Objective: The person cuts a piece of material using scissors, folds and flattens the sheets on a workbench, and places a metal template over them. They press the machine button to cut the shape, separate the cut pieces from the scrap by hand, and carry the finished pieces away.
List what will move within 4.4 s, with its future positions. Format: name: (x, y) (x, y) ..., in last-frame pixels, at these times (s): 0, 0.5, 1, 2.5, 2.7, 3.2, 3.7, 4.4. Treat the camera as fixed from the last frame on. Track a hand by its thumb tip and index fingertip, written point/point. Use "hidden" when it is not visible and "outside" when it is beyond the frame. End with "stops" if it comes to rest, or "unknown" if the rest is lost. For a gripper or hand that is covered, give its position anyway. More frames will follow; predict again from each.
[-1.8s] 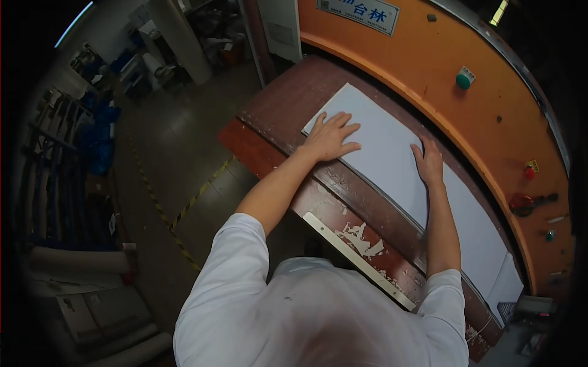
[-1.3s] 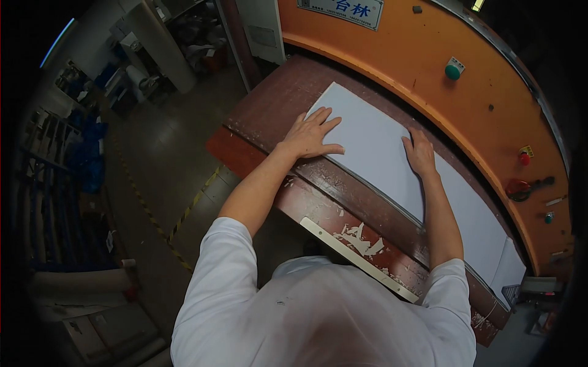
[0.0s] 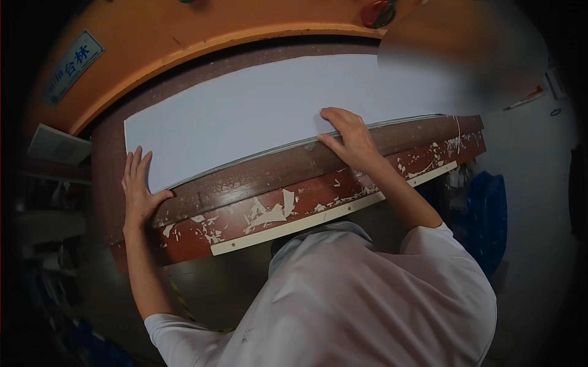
long stack of white sheets: (289, 101) (322, 88) (330, 89) (335, 96) (335, 99) (405, 143) stops
worn red-brown sliding press table: (299, 170) (299, 170) (324, 154) (325, 140) (328, 140) (331, 141) (332, 137) (360, 141)
left hand: (175, 197)/(149, 153) (168, 165)/(147, 157) (167, 170)/(145, 174) (174, 186)/(154, 183) (178, 193)/(155, 187) (337, 219)/(328, 207) (353, 209)/(345, 206) (355, 211)/(345, 207)
right hand: (323, 138)/(325, 113) (368, 156)/(369, 133) (404, 184)/(407, 180) (405, 180)/(408, 183) (404, 180)/(407, 183) (404, 183)/(407, 184) (485, 126)/(478, 119) (445, 170)/(444, 167)

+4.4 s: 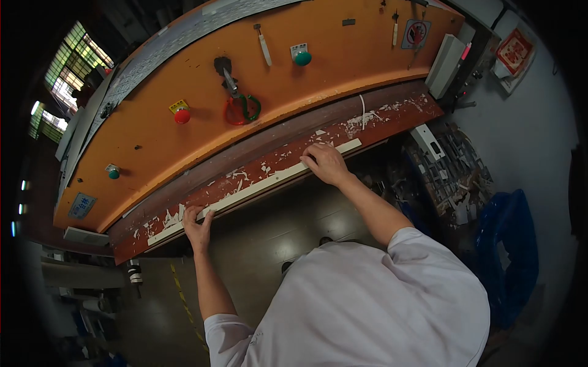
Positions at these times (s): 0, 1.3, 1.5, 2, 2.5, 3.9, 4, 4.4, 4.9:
tapered metal cutting die: (347, 82) (347, 82) (347, 82) (396, 126) (415, 104) (373, 120) (371, 121) (372, 124) (424, 129)
worn red-brown sliding press table: (257, 165) (290, 215) (310, 218) stops
thick stack of tapered white cut pieces: hidden hidden hidden (405, 129) hidden (374, 135) (374, 138) (371, 139) (366, 138)
left hand: (212, 213)/(202, 210) (227, 253)/(223, 250) (297, 209)/(291, 202) (371, 116)/(367, 115) (368, 115)/(367, 116) (372, 120)/(371, 113) (372, 120)/(370, 113) (372, 120)/(371, 114) (358, 117)/(365, 110)
right hand: (303, 158)/(309, 156) (350, 221)/(351, 216) (391, 166)/(391, 153) (400, 148)/(391, 124) (432, 118)/(419, 94) (373, 135)/(376, 119) (372, 134)/(374, 116) (374, 130)/(371, 125) (430, 135)/(423, 131)

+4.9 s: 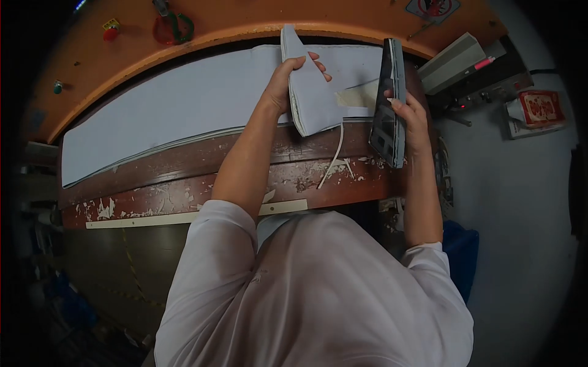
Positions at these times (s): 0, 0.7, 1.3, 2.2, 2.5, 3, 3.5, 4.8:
tapered metal cutting die: (390, 103) (355, 176) (364, 175) stops
thick stack of tapered white cut pieces: (309, 90) (305, 87) (296, 85) (302, 89) (300, 89) (303, 88) (304, 88) (466, 270)
thin bunch of tapered white cut pieces: (363, 95) (363, 95) (380, 92) (381, 93) (363, 94) (372, 85) (429, 59) (483, 268)
left hand: (303, 60)/(317, 59) (290, 54)/(301, 51) (277, 51)/(294, 48) (287, 52)/(301, 50) (286, 54)/(303, 51) (289, 53)/(304, 52) (291, 52)/(306, 53) (286, 47)/(298, 51)
right hand: (393, 102)/(385, 99) (373, 171)/(374, 159) (348, 105)/(346, 91) (356, 106)/(353, 98) (373, 107)/(361, 88) (373, 106)/(367, 91) (442, 68)/(434, 61) (469, 275)/(472, 278)

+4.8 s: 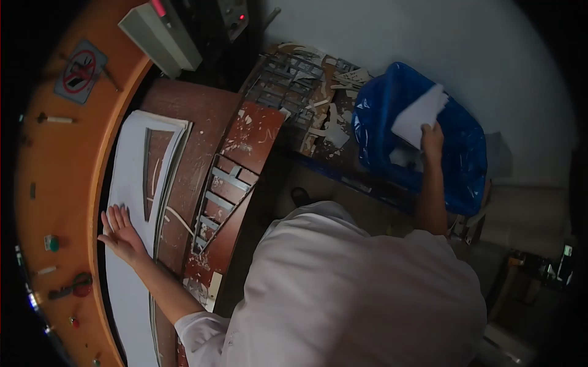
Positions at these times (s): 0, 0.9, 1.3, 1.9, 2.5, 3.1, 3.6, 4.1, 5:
tapered metal cutting die: (221, 200) (220, 203) (189, 179) (134, 167) (138, 172) (138, 178) (137, 180) (138, 181) (141, 174)
left hand: (97, 236)/(104, 212) (99, 234)/(106, 213) (98, 236)/(104, 213) (100, 234)/(101, 217) (137, 203)/(109, 204) (144, 208)/(118, 204) stops
right hand: (423, 125)/(430, 119) (215, 209)/(208, 211) (183, 206)/(165, 204) (120, 184)/(123, 171) (141, 131)/(128, 122) (143, 129)/(133, 124) (153, 116)/(142, 112) (156, 113)/(144, 110) (154, 124)/(139, 118)

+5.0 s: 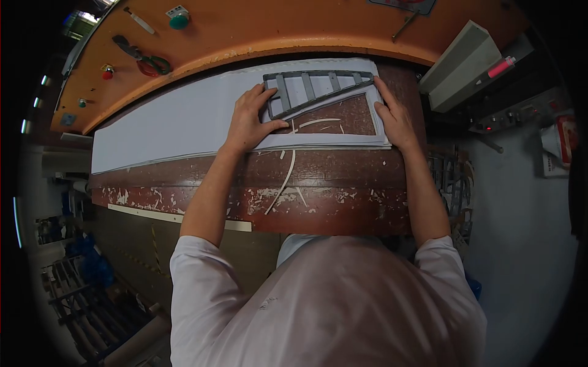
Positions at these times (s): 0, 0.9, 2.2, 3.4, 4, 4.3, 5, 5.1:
long stack of white sheets: (202, 117) (202, 117) (202, 117) (159, 134) (156, 128) (146, 139) (137, 142) (136, 142)
worn red-brown sliding press table: (195, 186) (195, 186) (175, 192) (174, 196) (161, 180) (163, 179) (170, 180) (172, 181)
left hand: (281, 124)/(273, 89) (281, 123)/(274, 90) (214, 162)/(207, 143) (124, 183)/(124, 187) (99, 173)/(96, 174) (97, 179)/(95, 178) (97, 176)/(95, 173) (97, 175)/(95, 171)
right hand: (378, 104)/(376, 79) (406, 118)/(405, 101) (224, 231)/(224, 225) (229, 231)/(231, 228) (235, 213)/(242, 220) (236, 210)/(242, 218) (245, 201)/(248, 215) (246, 200)/(247, 211)

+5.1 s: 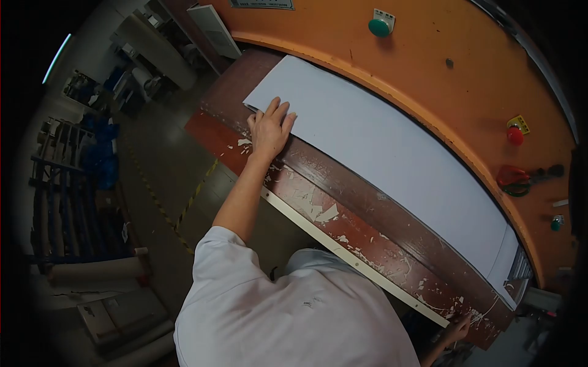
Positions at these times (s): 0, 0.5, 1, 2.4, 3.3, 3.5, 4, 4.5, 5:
long stack of white sheets: (404, 161) (401, 164) (427, 187) (459, 203) stops
worn red-brown sliding press table: (363, 216) (363, 218) (390, 229) (422, 252) (412, 252) (424, 259) (431, 267) (448, 285) (448, 285)
left hand: (293, 117)/(287, 105) (292, 112)/(283, 99) (284, 96)/(249, 94) (366, 253)/(361, 249) (370, 257)/(361, 247) (368, 253)/(361, 244) (378, 239)/(373, 237) (521, 278)/(522, 268) (517, 263)/(522, 255)
right hand: (471, 315)/(458, 320) (471, 315)/(461, 316) (470, 315)/(460, 318) (480, 327)/(475, 323) (452, 326)/(452, 323) (453, 327)/(453, 324) (454, 325)/(455, 325) (519, 300)/(525, 293) (511, 289)/(529, 261)

